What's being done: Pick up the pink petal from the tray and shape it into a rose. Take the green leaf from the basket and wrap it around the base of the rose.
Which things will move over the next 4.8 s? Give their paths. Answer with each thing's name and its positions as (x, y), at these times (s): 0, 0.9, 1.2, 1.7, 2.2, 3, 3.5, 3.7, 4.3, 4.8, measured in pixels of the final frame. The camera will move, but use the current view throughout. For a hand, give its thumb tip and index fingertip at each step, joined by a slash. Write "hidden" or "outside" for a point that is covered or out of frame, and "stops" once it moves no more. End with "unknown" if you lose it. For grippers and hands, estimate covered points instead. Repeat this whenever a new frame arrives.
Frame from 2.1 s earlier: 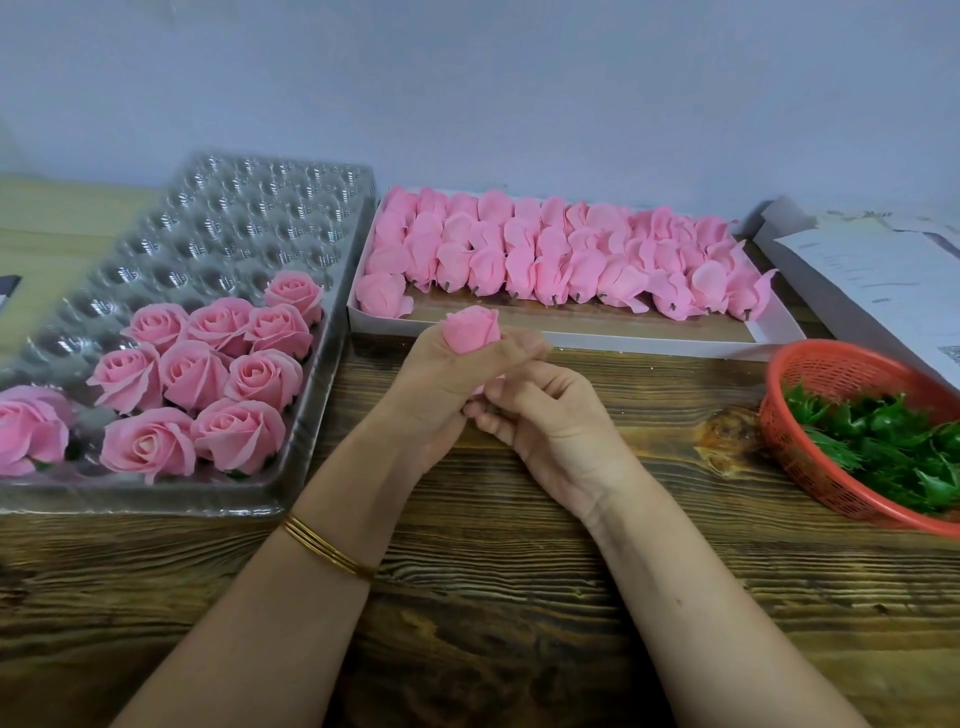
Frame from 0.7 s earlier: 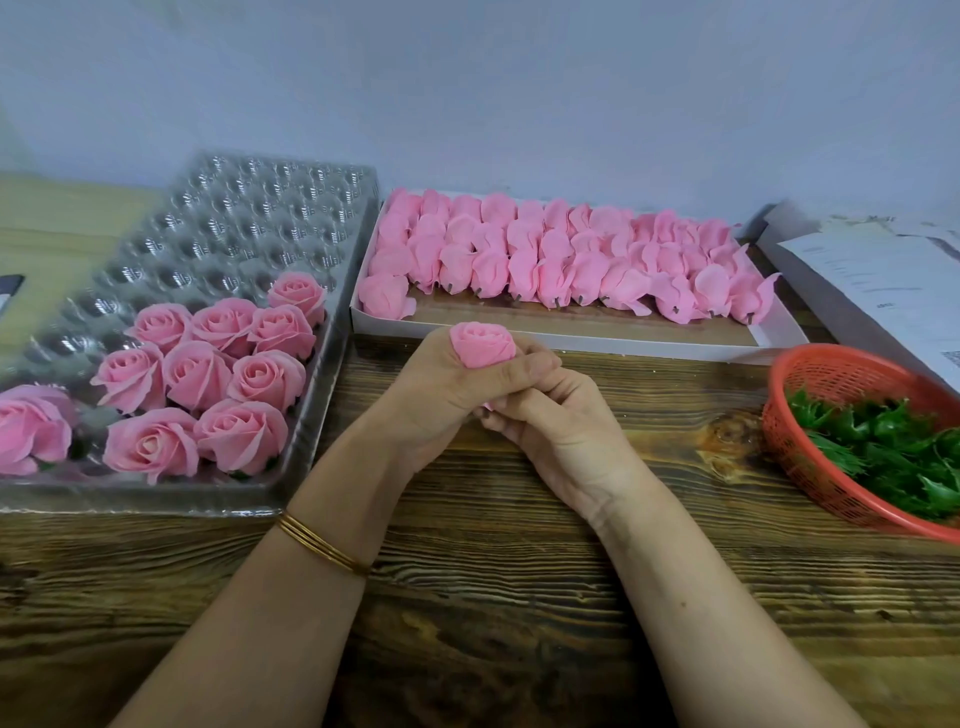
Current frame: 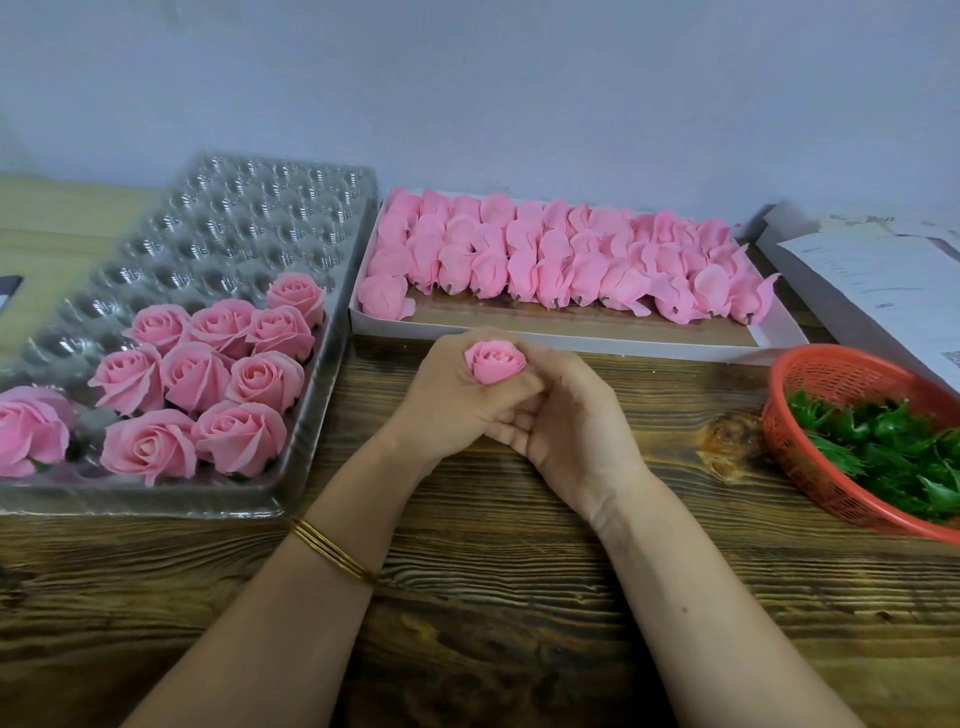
left hand: (539, 377)/(539, 363) (536, 385)/(543, 372) (537, 355)/(528, 363) (537, 350)/(523, 384) (534, 344)/(524, 374) stops
right hand: (519, 347)/(477, 345) (497, 369)/(475, 375) (558, 334)/(529, 361) (734, 325)/(743, 309) (844, 389)/(844, 375) (796, 404)/(783, 394) (778, 421)/(801, 412) (795, 414)/(802, 406) (838, 421)/(820, 389) (882, 392)/(868, 363)

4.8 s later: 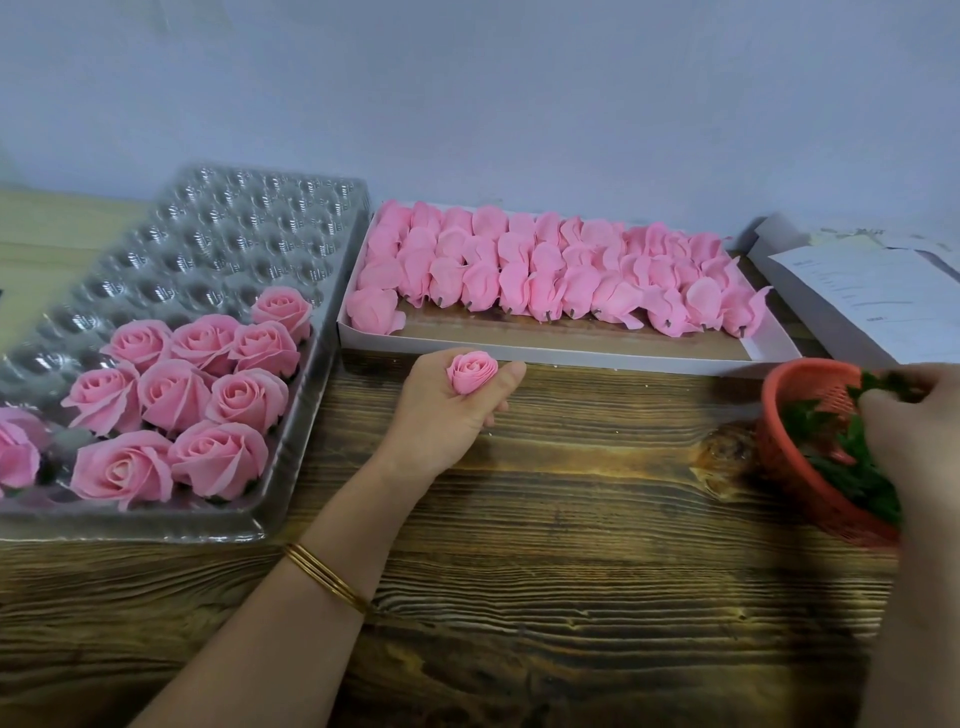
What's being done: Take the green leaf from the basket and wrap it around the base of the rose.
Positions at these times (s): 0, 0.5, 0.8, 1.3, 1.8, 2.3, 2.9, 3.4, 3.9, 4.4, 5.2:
pink rose: (471, 371) (468, 367) (446, 354) (437, 349) (457, 356) (465, 359) stops
green leaf calyx: (881, 387) (689, 350) (557, 404) (528, 412) (506, 418) (490, 419) (490, 415) (488, 411) (489, 410) (491, 408) (495, 403)
left hand: (520, 362)/(510, 392) (515, 356)/(511, 388) (495, 334)/(496, 372) (474, 314)/(490, 360) (496, 324)/(496, 375) (507, 333)/(505, 381) (509, 333)/(508, 381) (508, 332)/(508, 381) (513, 322)/(514, 378) (506, 331)/(512, 381) (504, 326)/(521, 372)
right hand: (876, 407)/(861, 378) (686, 364)/(666, 309) (555, 408)/(531, 385) (540, 413)/(509, 392) (506, 401)/(497, 404) (493, 394)/(470, 396) (494, 408)/(471, 388) (496, 416)/(480, 389) (502, 414)/(485, 396) (503, 412)/(481, 396) (504, 422)/(499, 397)

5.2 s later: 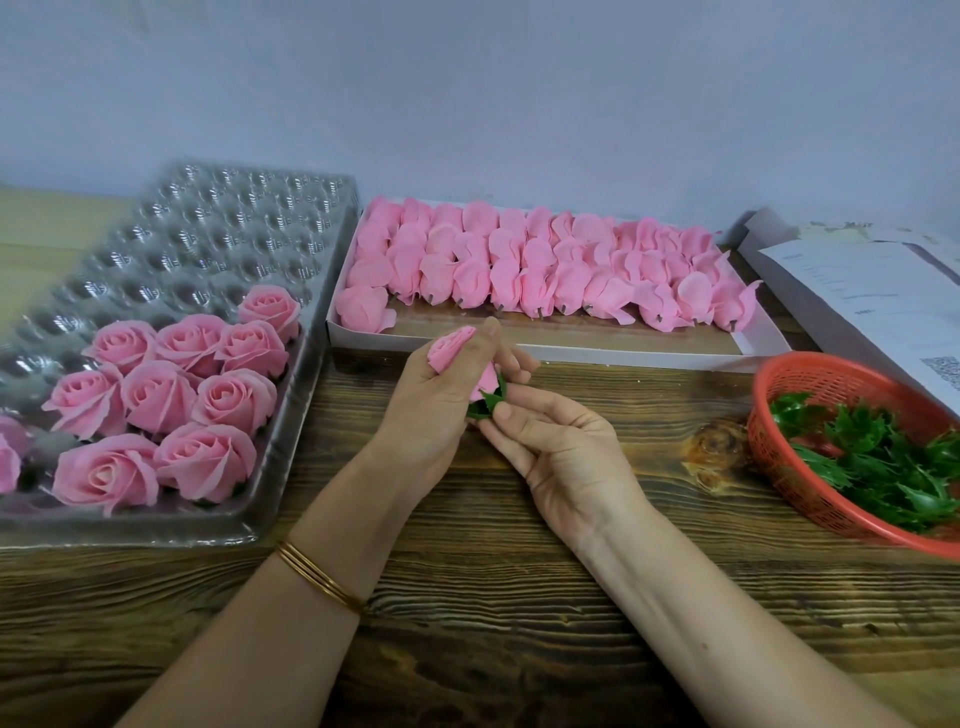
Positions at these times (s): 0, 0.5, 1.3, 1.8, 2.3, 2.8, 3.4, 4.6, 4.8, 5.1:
pink rose: (456, 354) (461, 359) (477, 366) (465, 362) (455, 357) (456, 357) (457, 357) (470, 363) stops
green leaf calyx: (486, 401) (491, 401) (506, 398) (496, 404) (487, 403) (489, 400) (490, 397) (498, 401) stops
left hand: (494, 323)/(512, 369) (502, 331)/(515, 379) (518, 347)/(528, 393) (513, 335)/(524, 383) (493, 325)/(514, 371) (496, 323)/(523, 369) (500, 322)/(522, 364) (510, 340)/(524, 383) stops

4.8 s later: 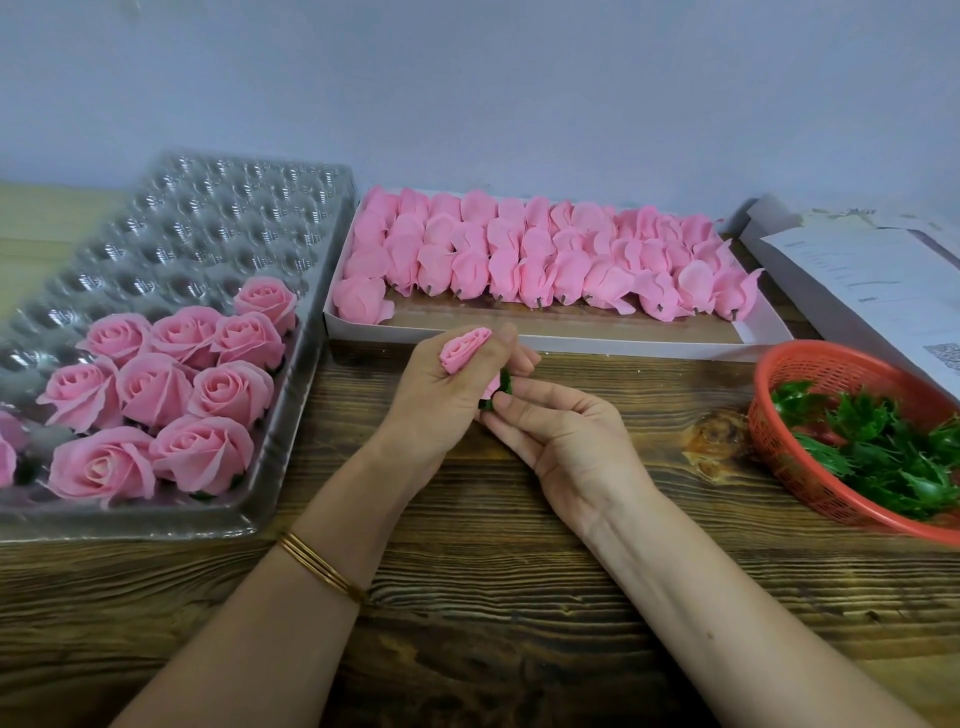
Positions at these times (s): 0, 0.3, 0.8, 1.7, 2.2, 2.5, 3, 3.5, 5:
left hand: (505, 329)/(522, 369) (509, 334)/(527, 371) (513, 338)/(527, 377) (520, 347)/(530, 385) (507, 335)/(522, 377) (504, 325)/(524, 367) (498, 316)/(529, 342) (509, 323)/(535, 361) (511, 327)/(553, 345)
right hand: (496, 405)/(492, 387) (492, 404)/(486, 386) (490, 407)/(492, 389) (487, 411)/(490, 392) (490, 409)/(489, 386) (496, 408)/(490, 382) (493, 401)/(488, 372) (494, 403)/(490, 374) (491, 411)/(466, 379)

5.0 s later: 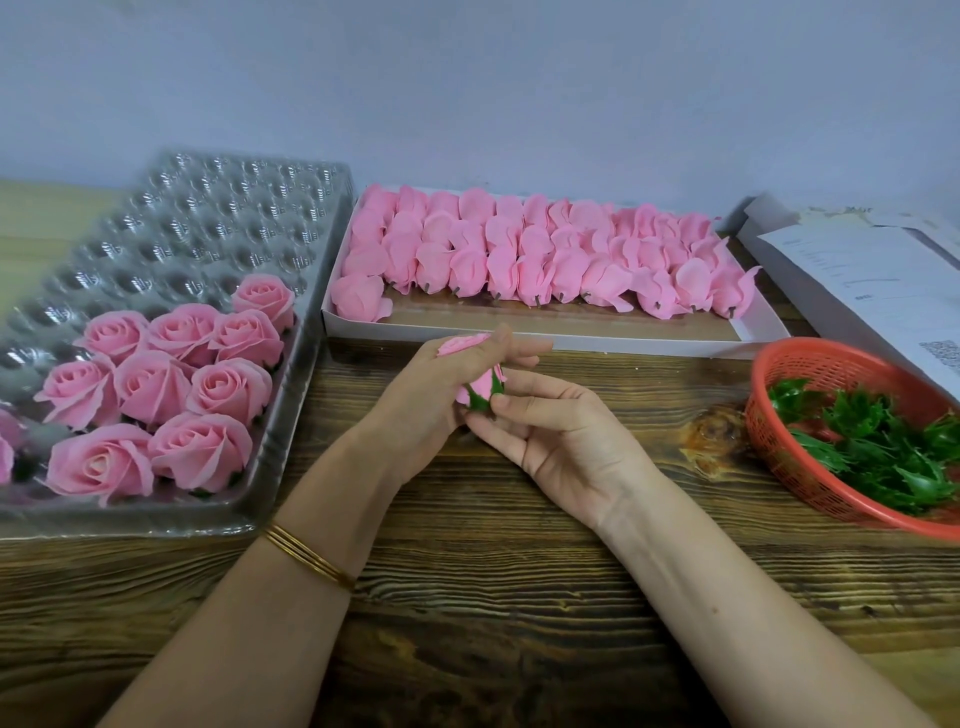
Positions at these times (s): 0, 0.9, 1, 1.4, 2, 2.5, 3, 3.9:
pink rose: (473, 360) (499, 350) (498, 351) (482, 353) (479, 354) (478, 357) (481, 353) (515, 393)
green leaf calyx: (483, 396) (491, 376) (490, 376) hidden hidden hidden hidden hidden
left hand: (509, 324)/(552, 342) (552, 393)/(538, 365) (548, 391)/(542, 370) (534, 380)/(545, 370) (541, 382)/(534, 391) (538, 398)/(541, 385) (532, 374)/(539, 372) (568, 418)/(563, 411)
right hand: (489, 408)/(464, 377) (497, 390)/(491, 362) (492, 392)/(485, 361) (482, 400)/(466, 373) (480, 404)/(463, 373) (477, 397)/(461, 363) (489, 401)/(470, 365) (523, 380)/(522, 358)

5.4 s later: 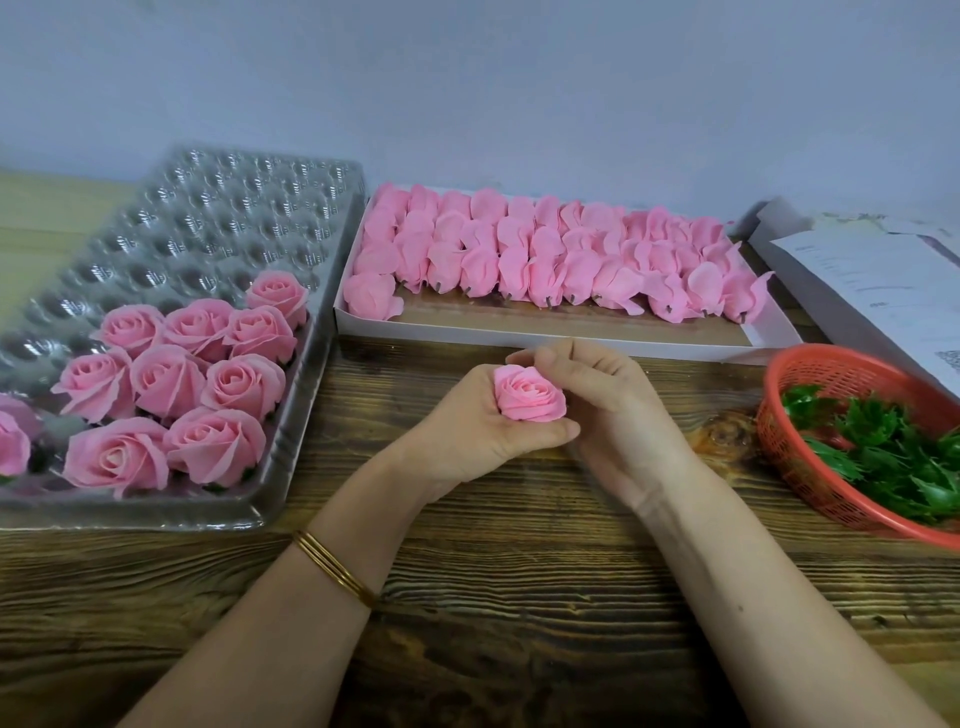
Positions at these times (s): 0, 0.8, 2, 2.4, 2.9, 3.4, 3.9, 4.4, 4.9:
left hand: (573, 436)/(560, 439) (598, 449)/(564, 452) (581, 440)/(568, 419) (568, 433)/(571, 418) (564, 435)/(570, 433) (561, 426)/(566, 417) (564, 430)/(571, 421) (562, 423)/(567, 416) (572, 426)/(570, 411)
right hand: (530, 355)/(513, 368) (549, 383)/(529, 371) (527, 389)/(511, 366) (518, 371)/(530, 370) (498, 397)/(520, 379) (498, 413)/(514, 379) (512, 381)/(520, 379) (502, 409)/(511, 385) (522, 400)/(529, 367)

